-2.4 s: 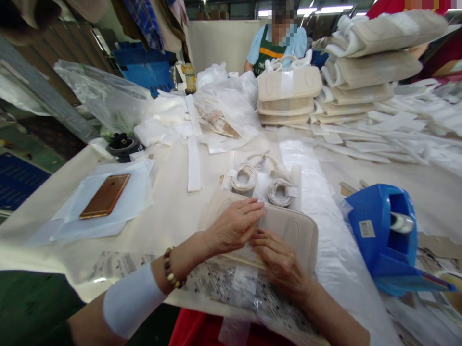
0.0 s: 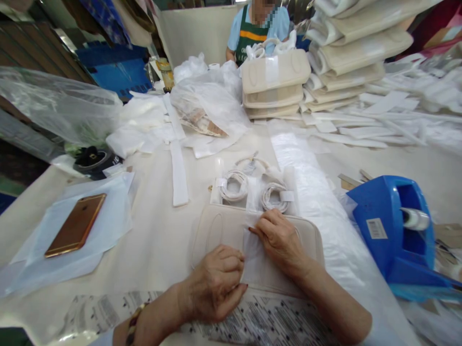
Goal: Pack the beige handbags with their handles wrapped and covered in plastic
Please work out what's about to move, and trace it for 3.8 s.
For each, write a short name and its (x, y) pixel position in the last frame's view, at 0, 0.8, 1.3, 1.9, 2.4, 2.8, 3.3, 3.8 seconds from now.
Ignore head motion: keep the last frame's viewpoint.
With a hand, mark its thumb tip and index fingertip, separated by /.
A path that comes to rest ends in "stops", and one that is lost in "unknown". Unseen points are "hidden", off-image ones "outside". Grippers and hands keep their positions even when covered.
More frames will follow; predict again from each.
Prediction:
left hand: (247, 283)/(246, 288) (242, 258)/(261, 247) (245, 255)/(261, 247) (247, 257)/(261, 248) (247, 258)/(259, 246) (251, 261)/(259, 244) (249, 261)/(258, 243) (245, 258)/(251, 252)
right hand: (255, 224)/(259, 236) outside outside/(459, 266) outside/(444, 334) unknown

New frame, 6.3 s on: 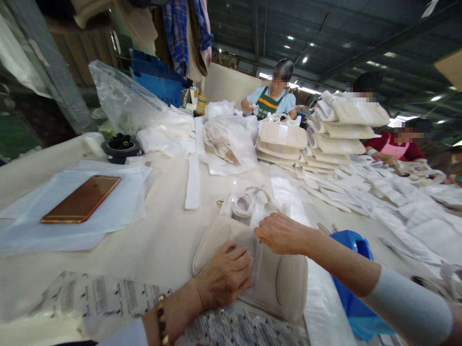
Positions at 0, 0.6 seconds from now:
right hand: (263, 238)/(264, 242) (258, 230)/(255, 215)

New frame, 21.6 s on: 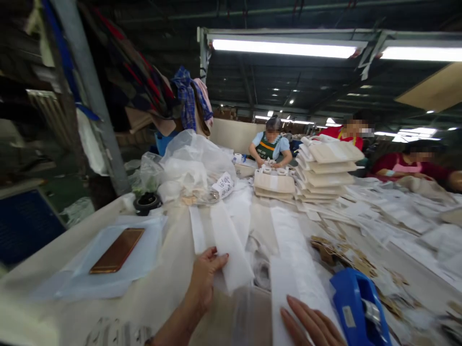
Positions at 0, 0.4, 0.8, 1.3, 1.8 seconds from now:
short white foam pieces: (230, 248) (175, 244) (180, 245) stops
long rounded white foam sheet: hidden hidden (320, 330) outside outside
left hand: (226, 256)/(223, 249) (185, 253)/(177, 244) outside (285, 305)/(301, 291) (272, 338)/outside

